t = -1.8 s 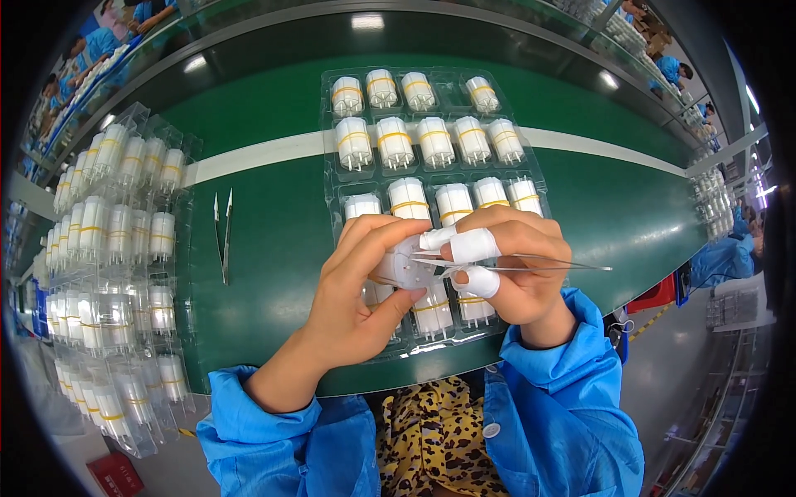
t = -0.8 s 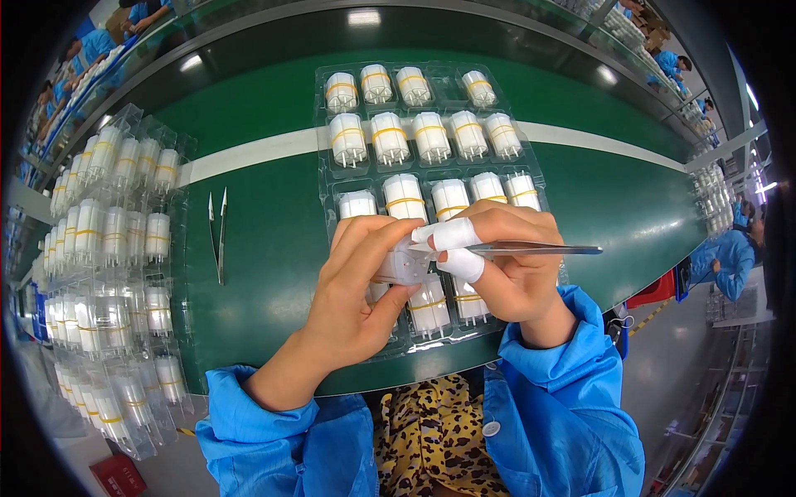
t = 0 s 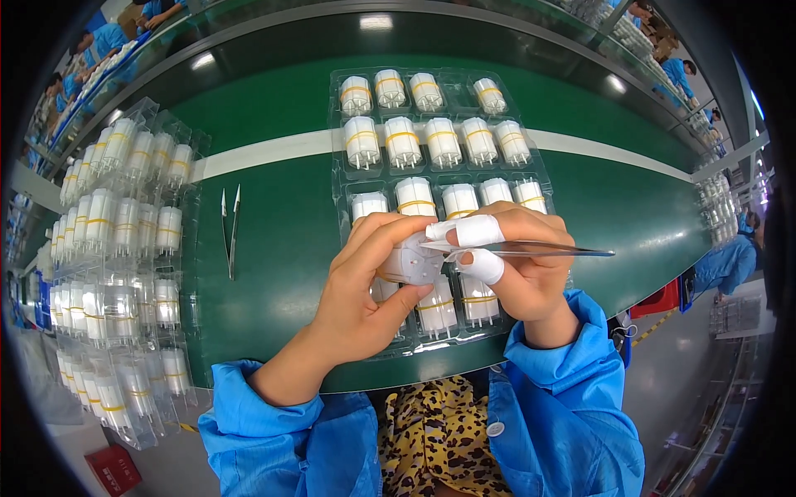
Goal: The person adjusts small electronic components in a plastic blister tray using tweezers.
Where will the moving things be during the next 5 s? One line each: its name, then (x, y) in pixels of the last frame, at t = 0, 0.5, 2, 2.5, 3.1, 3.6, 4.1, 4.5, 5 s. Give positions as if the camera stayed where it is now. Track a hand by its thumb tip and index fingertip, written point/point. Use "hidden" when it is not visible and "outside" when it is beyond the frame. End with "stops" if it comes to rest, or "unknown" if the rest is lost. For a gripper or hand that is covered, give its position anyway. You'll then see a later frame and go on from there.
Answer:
left hand: (424, 291)/(429, 226) (421, 292)/(431, 225) (401, 273)/(413, 213) (401, 270)/(415, 215) (422, 289)/(426, 225) (420, 290)/(426, 227) (421, 291)/(426, 228) (413, 286)/(426, 227) (410, 283)/(428, 227)

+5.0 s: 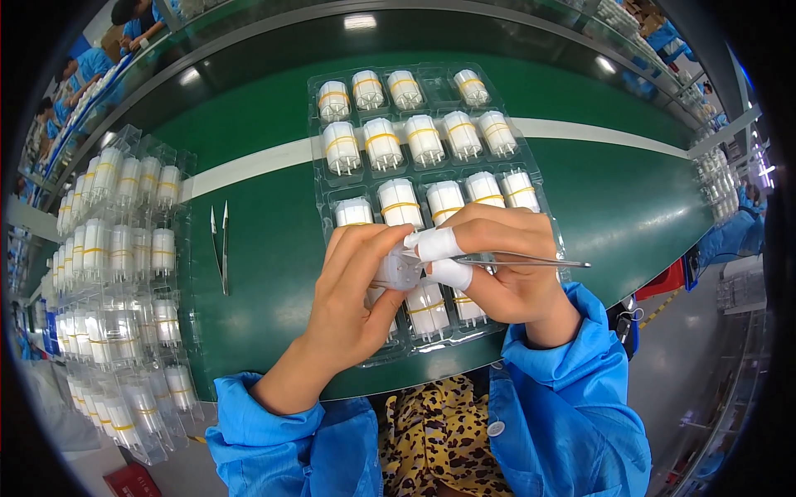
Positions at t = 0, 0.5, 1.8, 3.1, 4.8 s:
white cylindrical component with metal pins: (396, 267) (373, 266) (388, 257) (392, 271) (382, 261)
metal tweezers with white tips: (496, 260) (484, 257) (484, 257) (500, 247) (510, 249)
left hand: (398, 287)/(409, 231) (400, 277)/(376, 232) (387, 276)/(397, 224) (410, 292)/(408, 235) (388, 270)/(394, 227)

